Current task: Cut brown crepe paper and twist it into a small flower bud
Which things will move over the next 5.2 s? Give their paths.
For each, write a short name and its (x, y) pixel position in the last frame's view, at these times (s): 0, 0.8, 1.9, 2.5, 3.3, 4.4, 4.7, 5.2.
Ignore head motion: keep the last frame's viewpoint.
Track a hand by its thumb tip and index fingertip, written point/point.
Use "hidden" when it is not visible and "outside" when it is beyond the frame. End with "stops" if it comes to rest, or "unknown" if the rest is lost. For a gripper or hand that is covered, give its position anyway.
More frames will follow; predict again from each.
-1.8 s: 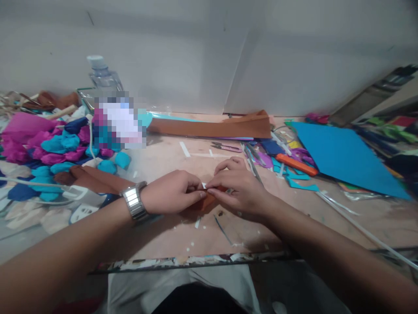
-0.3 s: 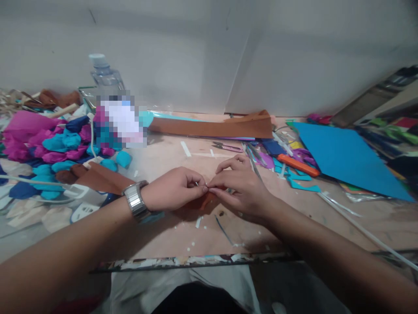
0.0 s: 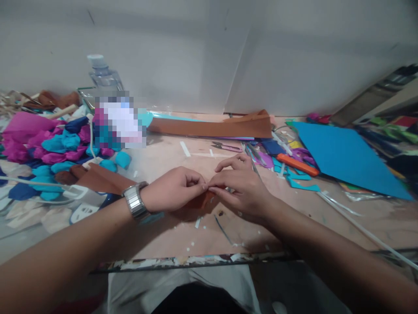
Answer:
brown crepe paper strip: (198, 206) (206, 194) (208, 196) (206, 202) (205, 203) (198, 174) (194, 168) (194, 166)
left hand: (211, 188)/(204, 202) (209, 185)/(203, 196) (204, 188)/(202, 192) (206, 192)/(199, 201) (194, 199)/(194, 206) (180, 173)/(181, 176) (167, 164)/(172, 167) (162, 165)/(165, 166)
right hand: (210, 187)/(209, 189) (215, 182)/(213, 187) (215, 187)/(214, 190) (214, 188)/(211, 193) (217, 188)/(217, 192) (232, 164)/(233, 168) (236, 159)/(236, 163) (237, 157)/(237, 161)

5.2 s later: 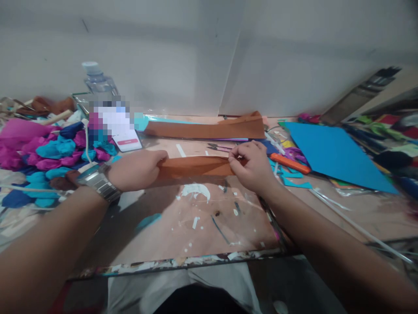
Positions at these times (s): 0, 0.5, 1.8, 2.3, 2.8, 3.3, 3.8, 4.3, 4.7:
brown crepe paper strip: (189, 168) (197, 192) (199, 204) (196, 205) (190, 209) (190, 209) (198, 195) (204, 196) (206, 196)
left hand: (158, 168)/(162, 169) (192, 188)/(184, 190) (198, 194)/(192, 203) (187, 198)/(193, 204) (203, 191)/(194, 202) (202, 190)/(196, 199) (203, 191)/(197, 199) (200, 192)/(197, 197) (205, 192)/(200, 196)
right hand: (231, 158)/(232, 162) (210, 181)/(210, 183) (204, 191)/(204, 193) (206, 191)/(200, 192) (205, 190)/(201, 191) (206, 190)/(203, 192) (207, 191)/(206, 194) (211, 190)/(210, 195) (214, 191)/(213, 197)

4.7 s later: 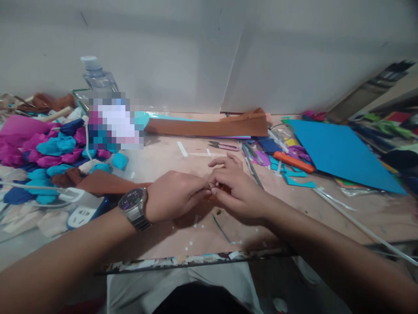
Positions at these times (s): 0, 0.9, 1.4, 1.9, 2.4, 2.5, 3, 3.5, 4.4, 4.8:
brown crepe paper strip: (207, 194) (205, 201) (203, 207) (198, 210) (198, 206) (198, 204) (197, 188) (195, 170) (192, 159) (183, 160)
left hand: (206, 191)/(202, 195) (203, 197)/(192, 204) (205, 200)/(193, 208) (207, 201)/(193, 210) (201, 196)/(188, 206) (201, 196)/(188, 205) (196, 185)/(183, 194) (181, 168)/(172, 174) (171, 168)/(175, 160) (156, 141)/(156, 147)
right hand: (216, 190)/(214, 195) (210, 191)/(211, 197) (210, 193)/(212, 198) (209, 195)/(210, 198) (217, 190)/(218, 193) (217, 188)/(219, 191) (223, 176)/(225, 178) (229, 162)/(231, 165) (246, 146)/(247, 150) (251, 142)/(251, 146)

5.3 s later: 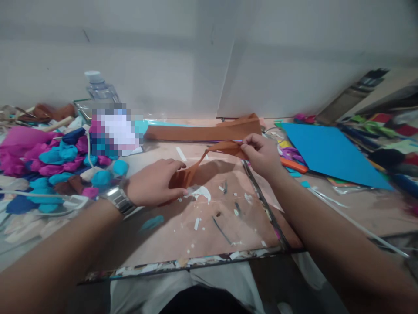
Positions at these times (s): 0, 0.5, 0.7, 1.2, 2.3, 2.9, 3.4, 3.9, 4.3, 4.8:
brown crepe paper strip: (195, 168) (195, 163) (191, 173) (200, 199) (193, 211) (187, 212) (186, 211) (195, 191) (204, 196) (205, 198)
left hand: (190, 190)/(186, 169) (181, 181)/(186, 155) (182, 184)/(185, 154) (200, 195)/(194, 201) (206, 196)/(198, 207) (203, 199)/(202, 207) (204, 193)/(198, 203) (204, 189)/(199, 199) (201, 193)/(198, 198) (204, 191)/(200, 199)
right hand: (243, 146)/(245, 149) (238, 155)/(240, 157) (227, 166)/(229, 167) (210, 192)/(212, 194) (207, 195)/(208, 198) (208, 193)/(203, 195) (206, 192)/(203, 194) (208, 188)/(206, 190) (213, 191)/(210, 196) (211, 191)/(210, 195)

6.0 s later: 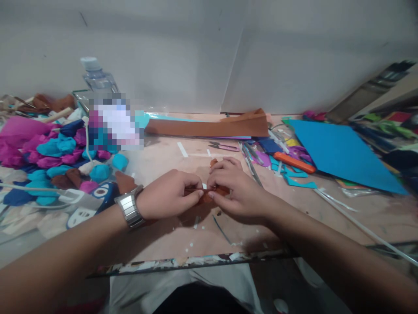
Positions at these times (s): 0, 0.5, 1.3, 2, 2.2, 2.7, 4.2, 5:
brown crepe paper strip: (204, 199) (203, 206) (195, 203) (198, 201) (203, 195) (209, 194) (206, 196) (201, 190)
left hand: (203, 194)/(198, 202) (206, 195)/(199, 205) (189, 194)/(200, 201) (207, 189)/(200, 201) (205, 189)/(200, 197) (202, 194)/(197, 199) (206, 193)/(202, 200) (183, 192)/(193, 198)
right hand: (212, 194)/(211, 195) (210, 195)/(211, 197) (213, 187)/(206, 191) (210, 188)/(209, 190) (210, 187)/(209, 189) (214, 190)/(212, 197) (211, 190)/(212, 196) (217, 185)/(218, 188)

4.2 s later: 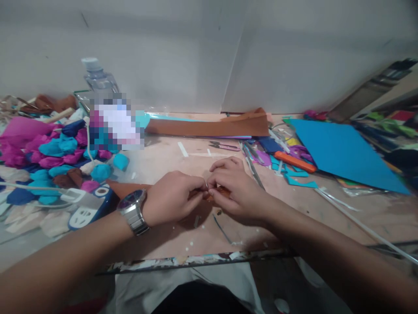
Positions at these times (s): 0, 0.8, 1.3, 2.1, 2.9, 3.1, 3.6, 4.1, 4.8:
brown crepe paper strip: (206, 195) (201, 190) (191, 191) (167, 230) (160, 238) (153, 238) (153, 236) (153, 234) (155, 232)
left hand: (206, 192)/(202, 199) (183, 191)/(193, 197) unknown
right hand: (211, 189)/(212, 195) (217, 184)/(218, 187) (223, 175)/(223, 178) (212, 195)/(212, 198) (211, 199)/(210, 203) (210, 199)/(211, 204) (209, 196)/(211, 200) (208, 194)/(210, 197) (209, 193)/(205, 196)

